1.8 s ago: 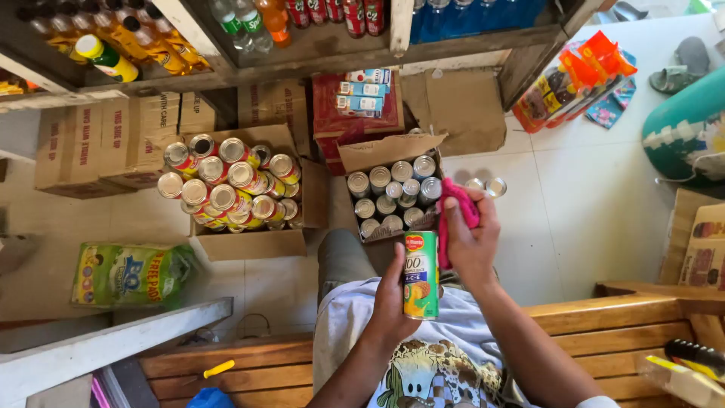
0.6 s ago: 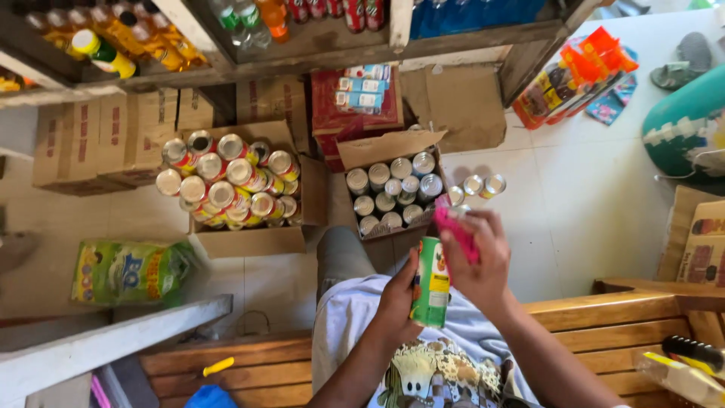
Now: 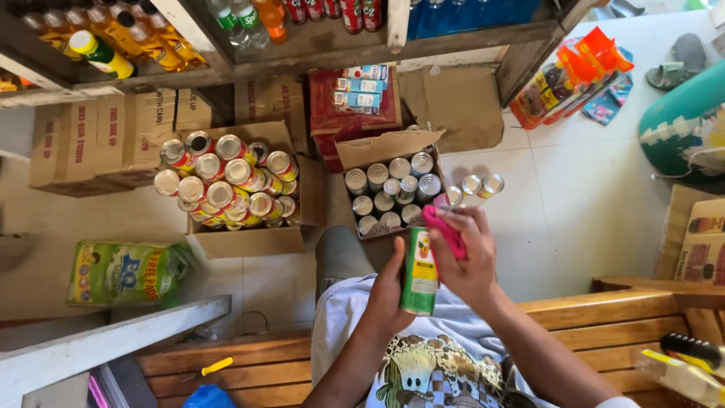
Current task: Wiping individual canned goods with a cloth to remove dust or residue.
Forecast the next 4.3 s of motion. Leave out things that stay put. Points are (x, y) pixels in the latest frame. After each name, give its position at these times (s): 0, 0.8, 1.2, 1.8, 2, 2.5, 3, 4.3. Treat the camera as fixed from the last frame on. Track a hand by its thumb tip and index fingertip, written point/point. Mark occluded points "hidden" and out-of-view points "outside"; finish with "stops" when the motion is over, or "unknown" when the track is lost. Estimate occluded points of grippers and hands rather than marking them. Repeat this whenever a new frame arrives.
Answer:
green Del Monte juice can: (421, 272) (411, 260) (412, 262) (406, 255) (410, 267) (406, 263) (403, 257) (412, 265)
pink cloth: (445, 231) (418, 300) (428, 268) (421, 279) (431, 267) (423, 288) (420, 297) (437, 243)
left hand: (395, 240)/(426, 250) (387, 239)/(421, 244) (400, 251)/(411, 240) (381, 234)/(415, 232) (396, 250)/(412, 245) (384, 244)/(409, 240) (391, 240)/(401, 224) (413, 260)/(424, 247)
right hand: (432, 232)/(436, 217) (409, 304)/(409, 279) (415, 271)/(424, 252) (408, 282)/(409, 262) (415, 265)/(423, 251) (410, 291)/(408, 268) (407, 299)/(411, 275) (432, 236)/(427, 228)

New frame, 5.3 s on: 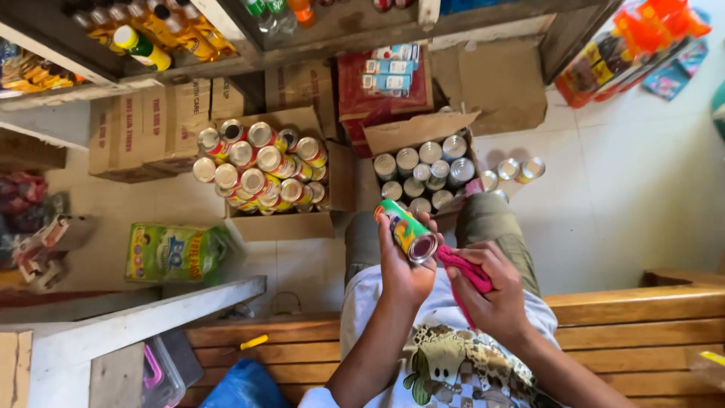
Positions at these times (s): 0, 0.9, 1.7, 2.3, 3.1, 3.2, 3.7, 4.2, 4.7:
green Del Monte juice can: (407, 231) (411, 239) (416, 240) (420, 239) (416, 238) (417, 237) (418, 235) (415, 239) (405, 240)
pink cloth: (464, 273) (449, 262) (464, 261) (452, 274) (456, 270) (465, 267) (461, 264) (459, 271) (495, 247)
left hand: (381, 216)/(413, 214) (406, 228)/(424, 228) (408, 226)/(426, 229) (415, 228)/(439, 232) (406, 226)/(431, 229) (406, 226)/(433, 227) (410, 226)/(426, 228) (403, 226)/(424, 228) (372, 224)/(407, 222)
right hand: (449, 272)/(456, 257) (434, 256)/(434, 244) (448, 251)/(448, 243) (437, 271)/(440, 260) (443, 263)/(444, 255) (451, 262)/(451, 252) (441, 259)/(443, 248) (445, 266)/(446, 260) (474, 248)/(481, 236)

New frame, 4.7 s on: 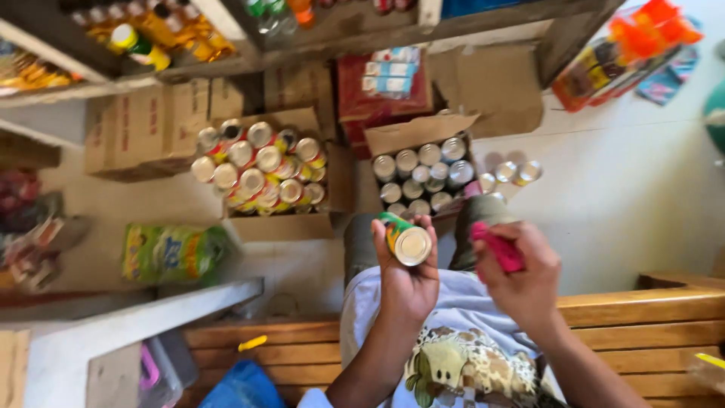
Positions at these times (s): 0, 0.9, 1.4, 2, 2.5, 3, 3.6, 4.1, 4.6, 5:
pink cloth: (496, 247) (458, 268) (446, 274) (442, 280) (445, 276) (443, 280) (448, 263) (435, 274) (444, 260) (445, 256)
left hand: (373, 223)/(407, 221) (382, 228)/(418, 225) (386, 228)/(432, 231) (396, 228)/(430, 231) (397, 226)/(437, 231) (397, 227)/(430, 231) (390, 228)/(422, 235) (387, 228)/(432, 234) (385, 232)/(422, 229) (387, 221)/(414, 229)
right hand: (475, 247)/(483, 236) (442, 268)/(437, 246) (437, 279)/(426, 266) (429, 270)/(424, 266) (426, 262)/(426, 263) (424, 267)/(423, 266) (436, 254)/(433, 249) (420, 270)/(415, 254) (436, 255)/(427, 241) (430, 249)/(427, 241)

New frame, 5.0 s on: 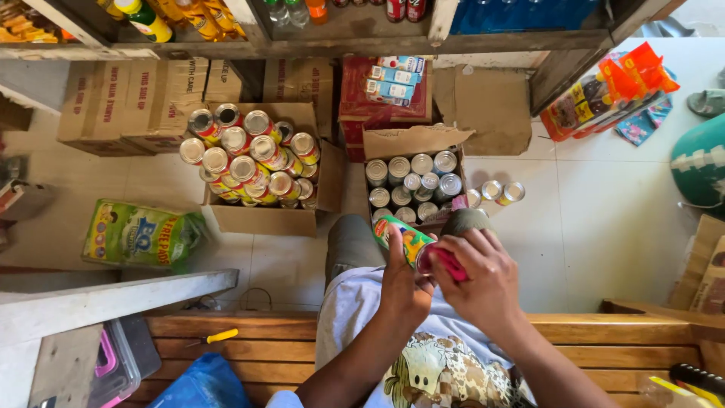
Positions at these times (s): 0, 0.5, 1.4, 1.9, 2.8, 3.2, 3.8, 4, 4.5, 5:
green Del Monte juice can: (406, 244) (401, 241) (397, 240) (400, 246) (404, 252) (405, 250) (411, 260) (413, 266) stops
pink cloth: (449, 263) (429, 281) (440, 270) (435, 279) (435, 286) (486, 260) (452, 287) (451, 280) (459, 279) (450, 291)
left hand: (389, 224)/(413, 235) (388, 226)/(411, 236) (384, 224)/(404, 235) (384, 230)/(405, 240) (396, 236)/(425, 246) (438, 264)/(418, 236) (415, 268)/(416, 238) (422, 270)/(425, 246) (417, 275)/(424, 249) (419, 278)/(432, 250)
right hand: (434, 255)/(433, 247) (415, 272)/(412, 268) (425, 261)/(421, 254) (426, 273)/(425, 269) (421, 280)/(418, 271) (468, 254)/(465, 248) (443, 285)/(440, 272) (439, 276)/(435, 265) (445, 274)/(444, 265) (430, 287)/(428, 280)

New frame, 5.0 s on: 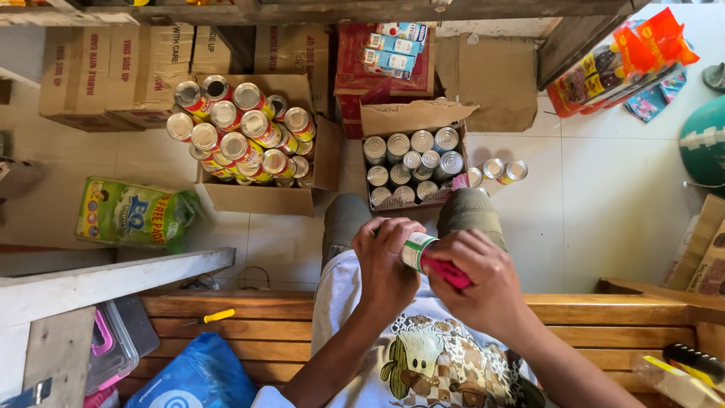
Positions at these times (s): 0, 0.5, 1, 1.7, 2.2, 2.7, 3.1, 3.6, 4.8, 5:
pink cloth: (446, 271) (450, 261) (452, 266) (479, 264) (449, 241) (463, 257) (453, 270) (455, 269) (458, 266) (449, 270)
left hand: (415, 258)/(428, 229) (412, 254)/(423, 229) (421, 255)/(434, 228) (431, 243)/(431, 231) (422, 243)/(426, 225) (413, 251)/(421, 226) (413, 252)/(424, 228) (408, 253)/(424, 228) (407, 260)/(423, 233) (420, 250)/(428, 235)
right hand: (426, 267)/(424, 260) (441, 257)/(439, 250) (438, 257)/(431, 254) (458, 259)/(460, 249) (451, 259)/(449, 263) (453, 253)/(457, 242) (442, 276)/(433, 265) (445, 265)/(440, 262) (445, 259)/(443, 249) (436, 268)/(431, 260)

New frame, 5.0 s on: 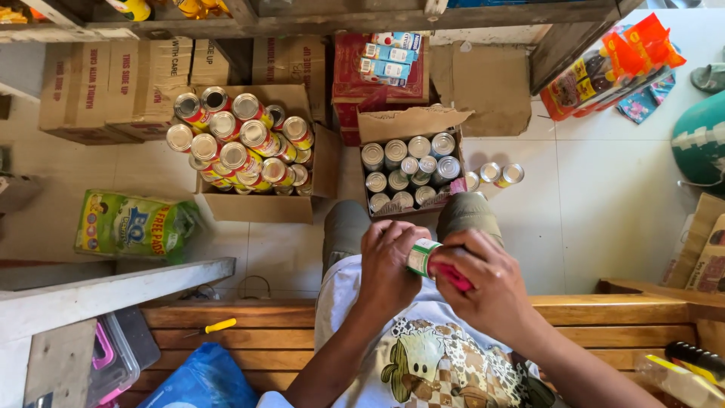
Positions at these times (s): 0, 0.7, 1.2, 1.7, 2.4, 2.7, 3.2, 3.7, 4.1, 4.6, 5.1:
pink cloth: (450, 274) (498, 258) (466, 266) (456, 260) (456, 258) (449, 280) (459, 274) (453, 271) (454, 264) (449, 274) (445, 273)
left hand: (421, 255)/(429, 240) (417, 260)/(430, 243) (419, 254)/(427, 239) (406, 250)/(414, 228) (418, 255)/(422, 233) (413, 256)/(420, 235) (410, 261)/(420, 238) (410, 256)/(417, 236) (410, 257)/(420, 235) (409, 257)/(421, 234) (416, 255)/(422, 235)
right hand: (437, 273)/(432, 265) (476, 256)/(472, 249) (444, 261)/(439, 252) (441, 259)/(439, 247) (445, 250)/(445, 241) (435, 276)/(431, 270) (447, 272)/(442, 266) (440, 268)/(436, 261) (440, 257)/(437, 252) (436, 267)/(430, 264) (429, 271)/(426, 261)

